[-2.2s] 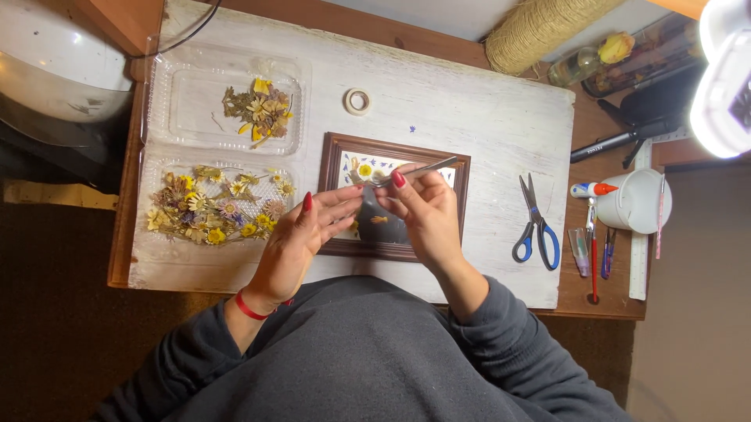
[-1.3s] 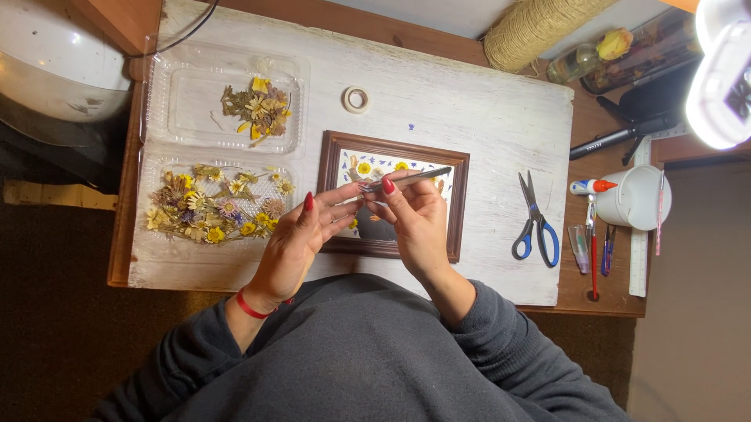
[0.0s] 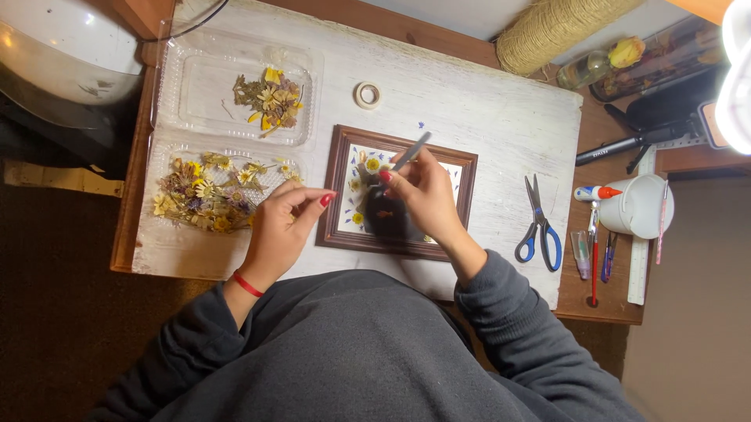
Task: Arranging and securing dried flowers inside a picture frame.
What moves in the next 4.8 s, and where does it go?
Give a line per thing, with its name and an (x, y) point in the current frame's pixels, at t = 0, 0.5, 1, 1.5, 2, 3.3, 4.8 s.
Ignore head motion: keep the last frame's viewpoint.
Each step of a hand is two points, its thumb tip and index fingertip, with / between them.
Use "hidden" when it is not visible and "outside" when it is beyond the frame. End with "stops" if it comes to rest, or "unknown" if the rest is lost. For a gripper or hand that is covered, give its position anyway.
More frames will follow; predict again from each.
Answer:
metal tweezers: (407, 156) (356, 156) (352, 158) (349, 160) (349, 160) (359, 161) (369, 159)
left hand: (325, 202)/(331, 194) (339, 220)/(342, 209) (342, 221)/(352, 207) (349, 227)/(352, 206) stops
right hand: (389, 171)/(394, 164) (361, 175)/(349, 149) (358, 178)/(352, 157) (359, 179)/(353, 160) (359, 179)/(351, 159) (357, 179)/(357, 170) (364, 181)/(376, 168)

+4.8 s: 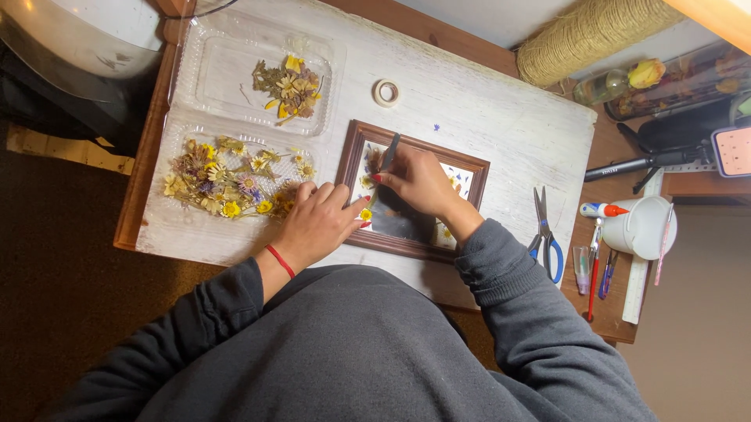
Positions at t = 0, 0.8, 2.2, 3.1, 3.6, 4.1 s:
metal tweezers: (387, 158) (388, 158) (481, 114) (476, 114) (481, 114) (478, 107)
left hand: (361, 224)/(365, 201) (361, 224)/(365, 203) (435, 165)/(441, 133) (435, 168)/(438, 138) (422, 151)/(421, 124) (442, 166)/(442, 141)
right hand: (380, 179)/(392, 168) (378, 179)/(388, 167) (462, 124)/(471, 127) (459, 128)/(467, 129) (466, 127)/(469, 122) (466, 119)/(468, 117)

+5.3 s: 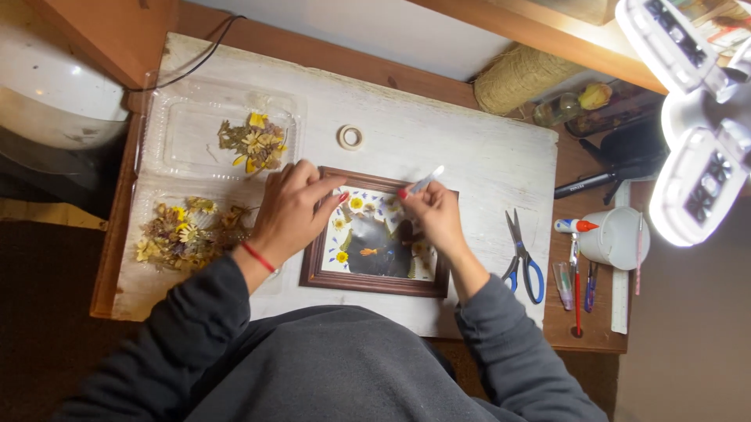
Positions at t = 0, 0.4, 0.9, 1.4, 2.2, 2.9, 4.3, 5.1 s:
metal tweezers: (421, 184) (389, 220) (384, 227) (384, 227) (381, 227) (381, 228) (392, 241) hidden
left hand: (339, 201)/(343, 182) (328, 266)/(332, 249) (331, 266)/(337, 251) (332, 266)/(337, 249) (335, 267)/(340, 246) (335, 267)/(341, 245) (306, 254)/(309, 236) (284, 251)/(284, 231)
right hand: (406, 196)/(405, 193) (373, 228)/(381, 225) (367, 232)/(377, 230) (367, 232)/(378, 230) (365, 232)/(377, 231) (366, 232)/(377, 233) (387, 247)/(370, 244) (358, 262)/(350, 252)

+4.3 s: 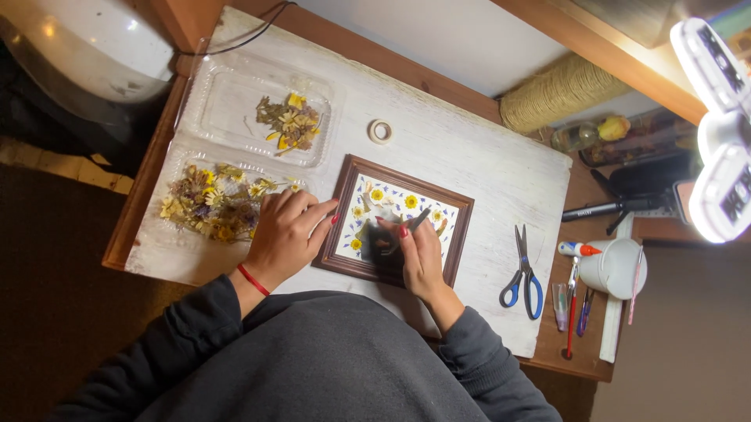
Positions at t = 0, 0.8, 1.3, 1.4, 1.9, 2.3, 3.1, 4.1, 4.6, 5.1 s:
metal tweezers: (414, 223) hidden hidden hidden (500, 246) (492, 247) (474, 147) (473, 166) stops
roll of tape: (380, 131) (380, 131) (380, 131) (380, 131) (380, 131) (380, 131) (385, 128) (390, 225) (361, 332) (359, 322)
left hand: (330, 223)/(335, 205) (309, 216)/(312, 196) (310, 214)/(313, 196) (311, 213)/(315, 195) (351, 219)/(339, 186) (354, 212)/(346, 183) (388, 118)/(386, 123) (401, 240)/(402, 239) (369, 381)/(370, 365) (371, 376)/(376, 355)
right hand: (408, 228)/(390, 224) (376, 241)/(367, 230) (375, 240)/(367, 231) (383, 237)/(376, 231) (507, 242)/(491, 243) (498, 243)/(483, 248) (474, 159)/(481, 154) (417, 229)/(420, 214) (384, 347)/(389, 334) (379, 356)/(383, 326)

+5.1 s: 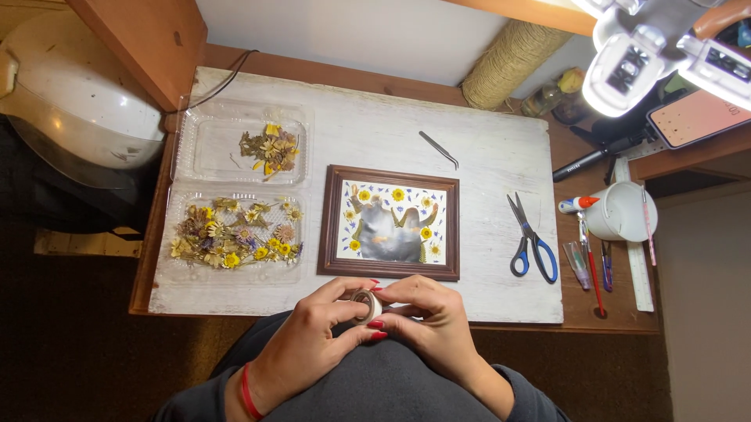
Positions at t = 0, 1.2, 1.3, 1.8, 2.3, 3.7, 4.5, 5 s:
blue and black scissors: (529, 237) (529, 237) (529, 237) (529, 237) (529, 237) (528, 240) (464, 303) (455, 303)
left hand: (373, 335)/(374, 316) (362, 317)/(367, 306) (361, 315)/(366, 304) (370, 315)/(374, 274) (378, 314)/(380, 271) (376, 323)/(380, 283) (380, 327)/(389, 286) (380, 328)/(390, 289)
right hand: (380, 321)/(378, 293) (382, 308)/(384, 301) (381, 307)/(384, 298) (386, 298)/(388, 289) (395, 287)/(412, 255) (530, 262)/(546, 245) (496, 329)/(474, 291) (486, 328)/(461, 292)

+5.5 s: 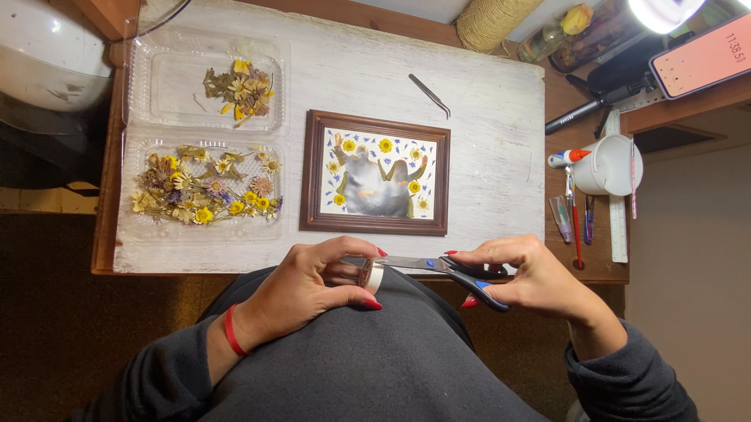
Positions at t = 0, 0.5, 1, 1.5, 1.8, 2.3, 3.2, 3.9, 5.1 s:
roll of tape: (371, 277) (369, 278) (368, 274) (367, 261) (360, 196) (368, 75) (375, 80) stops
blue and black scissors: (445, 267) (443, 267) (443, 269) (435, 274) (479, 236) (531, 203) (561, 213) stops
left hand: (370, 300)/(381, 260) (370, 302)/(380, 263) (369, 299)/(378, 261) (367, 283)/(374, 244) (363, 216)/(367, 172) (368, 92)/(383, 60) (411, 266)/(421, 183) (390, 305)/(408, 211) (394, 305)/(406, 214)
right hand: (474, 294)/(453, 256) (476, 293)/(453, 257) (472, 294)/(452, 259) (457, 302)/(427, 268) (477, 260)/(468, 228) (522, 228)/(540, 212) (436, 205)/(414, 190) (420, 226)/(398, 215) (424, 228)/(399, 215)

